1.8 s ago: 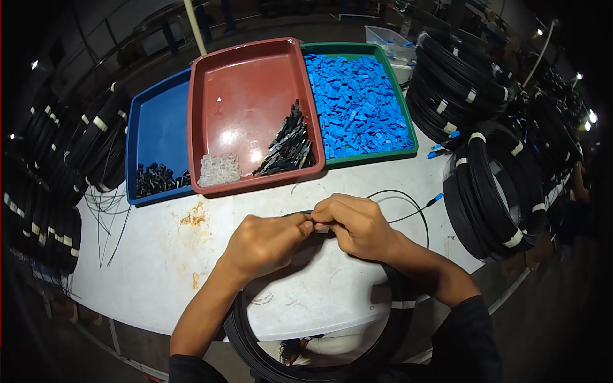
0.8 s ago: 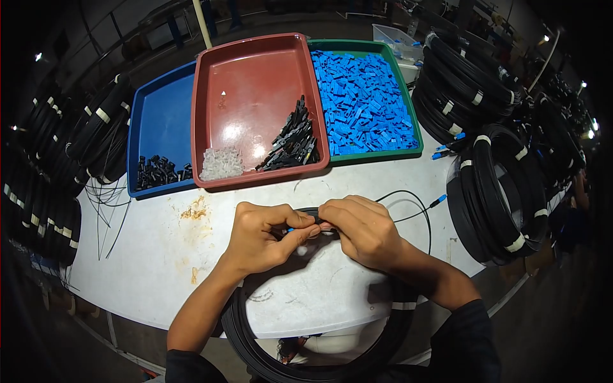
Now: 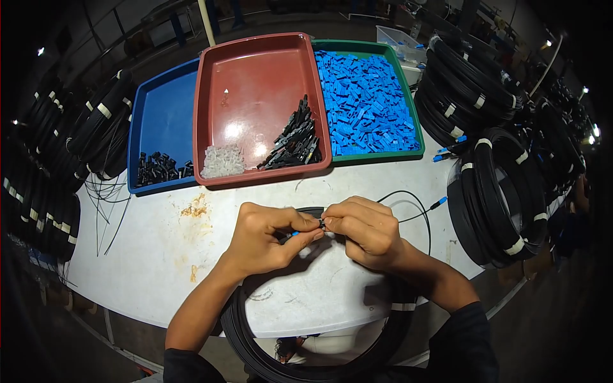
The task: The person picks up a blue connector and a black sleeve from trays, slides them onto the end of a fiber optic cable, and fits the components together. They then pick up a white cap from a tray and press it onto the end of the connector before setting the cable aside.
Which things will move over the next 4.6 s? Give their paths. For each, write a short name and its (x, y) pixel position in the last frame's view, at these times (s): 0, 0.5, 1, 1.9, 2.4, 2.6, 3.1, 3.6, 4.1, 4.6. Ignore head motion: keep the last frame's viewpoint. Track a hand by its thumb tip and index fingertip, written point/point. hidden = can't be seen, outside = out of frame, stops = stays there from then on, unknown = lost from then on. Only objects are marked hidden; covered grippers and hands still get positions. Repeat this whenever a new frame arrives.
blue fiber connector: (296, 233) hidden hidden hidden (301, 213) (301, 212) (300, 212) (302, 212) hidden hidden
black connector sleeve: (322, 223) (316, 216) stops
left hand: (316, 236)/(315, 227) (304, 224)/(305, 222) (306, 232)/(302, 230) (308, 221)/(314, 203) (302, 217)/(294, 193) (304, 217)/(296, 189) (303, 217)/(296, 182) (305, 216)/(301, 186) (309, 222)/(310, 210) (307, 224)/(315, 219)
right hand: (343, 220)/(331, 223) (333, 216)/(328, 213) (342, 212)/(327, 214) (334, 209)/(327, 209) (339, 206)/(334, 205) (343, 206)/(335, 206) (342, 208)/(335, 208) (346, 207)/(334, 206) (337, 215)/(332, 211) (343, 212)/(331, 212)

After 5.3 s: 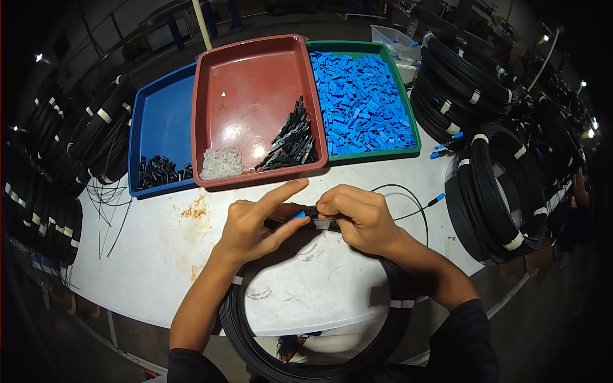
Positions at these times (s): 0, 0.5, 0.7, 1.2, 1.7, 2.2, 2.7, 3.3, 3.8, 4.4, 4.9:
coil of black fiber optic cable: (317, 296) (317, 296) (317, 296) (317, 296) (317, 296) (317, 296) (317, 296) (317, 296) (317, 296) (316, 301) (337, 363)
blue fiber connector: (299, 216) (296, 217) (292, 216) hidden hidden hidden (300, 218) (296, 216) (300, 192) (334, 231) (449, 363)
black connector sleeve: (312, 212) (313, 212) (312, 211) (315, 211) (321, 217) (317, 213) (317, 212) (315, 211) (318, 188) hidden hidden
left hand: (303, 219)/(305, 181) (302, 222)/(300, 180) (300, 221)/(297, 181) (301, 221)/(301, 207) (303, 231)/(310, 220) (304, 226)/(308, 204) (306, 220)/(294, 168) (302, 223)/(288, 164) (215, 256)/(209, 236) (319, 372)/(350, 374) outside
right hand: (337, 211)/(326, 210) (329, 213)/(326, 208) (329, 209)/(328, 204) (326, 212)/(326, 205) (339, 214)/(328, 209) (327, 215)/(328, 208) (327, 210)/(326, 204) (324, 211)/(327, 206) (340, 197)/(332, 185) (444, 220)/(441, 206) (455, 236)/(446, 227)

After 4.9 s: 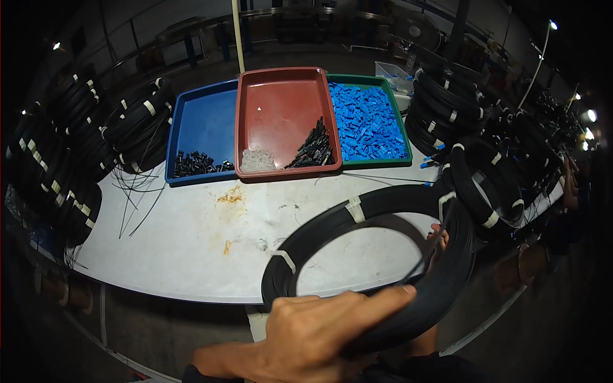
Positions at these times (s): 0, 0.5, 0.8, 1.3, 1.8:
coil of black fiber optic cable: (369, 268) (282, 231) (267, 250) (296, 275) (307, 276)
blue fiber connector: (428, 184) (422, 160) (419, 161) (413, 157) (414, 161)
left hand: (372, 342)/(418, 286) (246, 311)/(217, 260) (223, 326)/(217, 312) (244, 328)/(245, 321) (269, 333)/(273, 317)
right hand: (443, 225)/(435, 219) (391, 216)/(402, 190) (345, 236)/(361, 195) (356, 246)/(353, 219) (392, 220)/(406, 201)

